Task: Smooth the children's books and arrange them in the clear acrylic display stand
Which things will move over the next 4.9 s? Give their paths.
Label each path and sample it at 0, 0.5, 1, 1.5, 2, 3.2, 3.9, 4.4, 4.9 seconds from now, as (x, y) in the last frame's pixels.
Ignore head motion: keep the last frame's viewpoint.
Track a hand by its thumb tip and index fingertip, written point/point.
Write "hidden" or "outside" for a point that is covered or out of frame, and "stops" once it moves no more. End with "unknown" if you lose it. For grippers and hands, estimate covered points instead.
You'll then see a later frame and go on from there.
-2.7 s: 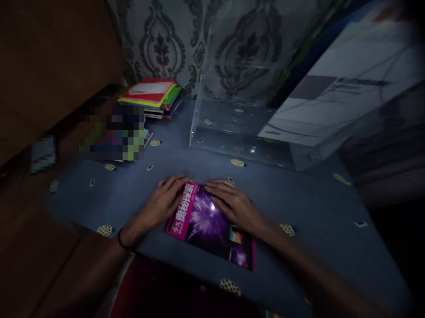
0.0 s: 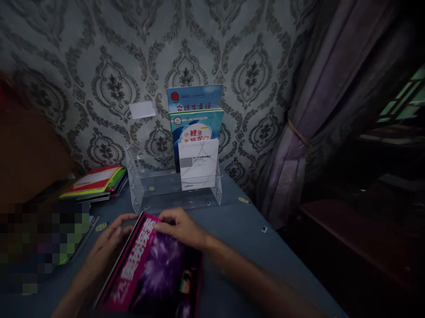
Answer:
pink and purple children's book: (158, 269) (159, 233) (165, 238) (169, 245) (168, 244) (169, 243) (172, 230) (177, 205) (199, 157)
left hand: (127, 226)/(137, 219) (133, 218)/(142, 217) (147, 227)/(154, 227) (151, 231)/(156, 231) (149, 231)/(154, 230) (148, 231)/(156, 230) (155, 235)/(158, 230) (159, 211)/(159, 209) (177, 168)/(177, 164)
right hand: (150, 227)/(158, 232) (174, 201)/(177, 211) (180, 205)/(183, 214) (182, 227)/(180, 233) (181, 228)/(178, 233) (182, 229)/(178, 233) (191, 226)/(184, 226) (196, 202)/(191, 205) (216, 159)/(211, 158)

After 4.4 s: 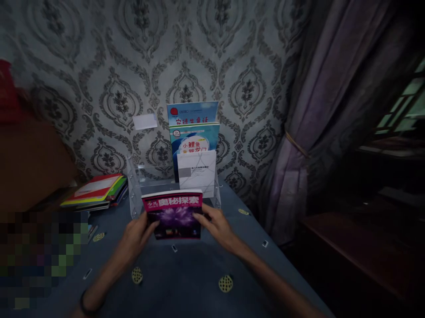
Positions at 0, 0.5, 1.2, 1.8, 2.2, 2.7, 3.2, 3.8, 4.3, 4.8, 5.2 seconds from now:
pink and purple children's book: (174, 216) (197, 169) (200, 171) (198, 177) stops
left hand: (157, 221)/(157, 220) (175, 178)/(176, 174) (181, 177)/(181, 175) (182, 181)/(181, 179) (181, 181)/(178, 180) (182, 180)/(179, 180) stops
right hand: (193, 213)/(188, 216) (212, 171)/(207, 169) (213, 171)/(210, 169) (211, 175)/(210, 173) (214, 174)/(213, 170) (216, 175)/(212, 172) (215, 175)/(213, 170) (215, 176)/(214, 175) (215, 177)/(214, 175) (217, 177)/(214, 174) (215, 176)/(211, 172)

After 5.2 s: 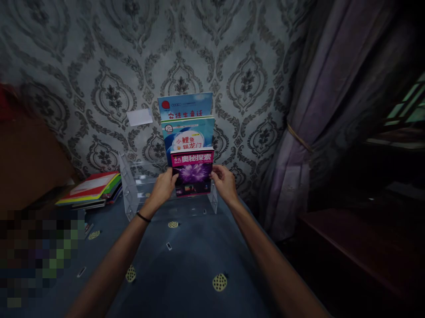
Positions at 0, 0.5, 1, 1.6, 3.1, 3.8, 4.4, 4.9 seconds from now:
blue Earth book with black back cover: hidden hidden hidden (33, 246) hidden (100, 307) (124, 293) (122, 292)
right hand: (211, 172)/(207, 168) (211, 173)/(206, 166) (212, 173)/(208, 164) (212, 173)/(211, 163) (149, 272)/(144, 272) outside/(127, 295) (160, 280)/(153, 273) (158, 285)/(151, 275)

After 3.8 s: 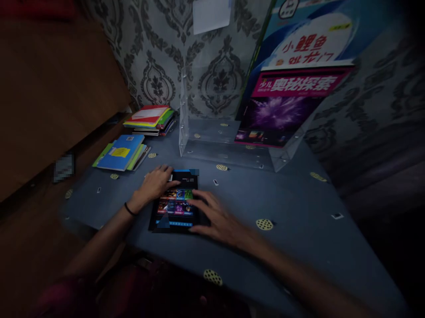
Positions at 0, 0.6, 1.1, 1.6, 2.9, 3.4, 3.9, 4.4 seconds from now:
blue Earth book with black back cover: (175, 201) (190, 200) (188, 199) (190, 199) (197, 197) (197, 199) (190, 199) (189, 201)
left hand: (178, 180)/(174, 173) (172, 185)/(166, 183) (186, 190)/(194, 182) (175, 180)/(179, 173) (215, 201)/(224, 194) (204, 226)/(218, 222) (198, 226)/(210, 218) (170, 183)/(175, 175)
right hand: (191, 224)/(186, 201) (211, 203)/(204, 196) (208, 205)/(201, 197) (209, 202)/(202, 195) (232, 179)/(220, 176) (229, 181)/(219, 178) (217, 193)/(209, 188) (214, 195)/(206, 191)

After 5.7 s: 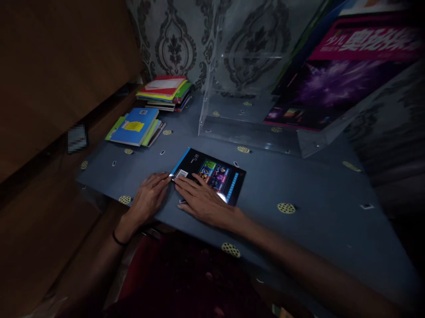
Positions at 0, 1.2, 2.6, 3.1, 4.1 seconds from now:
blue Earth book with black back cover: (209, 178) (189, 183) (192, 182) stops
left hand: (167, 186)/(173, 180) (181, 165)/(182, 157) (209, 173)/(214, 164) (212, 183)/(214, 171) (208, 217)/(217, 206)
right hand: (177, 206)/(172, 189) (191, 173)/(188, 165) (218, 163)/(207, 153) (215, 166)/(205, 155) (209, 171)/(204, 159)

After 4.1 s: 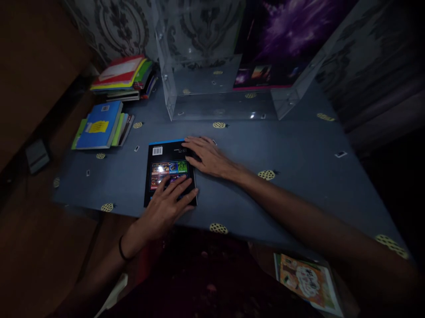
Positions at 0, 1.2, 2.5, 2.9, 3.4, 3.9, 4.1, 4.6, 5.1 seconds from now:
blue Earth book with black back cover: (171, 172) (168, 155) (168, 157) (159, 103) (179, 168) (176, 169) (178, 169) (179, 164) (180, 170)
left hand: (192, 204)/(198, 191) (181, 188)/(188, 178) (153, 157)/(152, 151) (135, 147)/(134, 123) (161, 177)/(172, 166) (147, 145)/(151, 127) stops
right hand: (186, 157)/(179, 146) (186, 157)/(181, 149) (187, 158)/(179, 150) (210, 119)/(195, 127) (187, 154)/(182, 152) (186, 159)/(179, 156) (168, 170)/(161, 167) (145, 189)/(139, 179) (151, 166)/(149, 155)

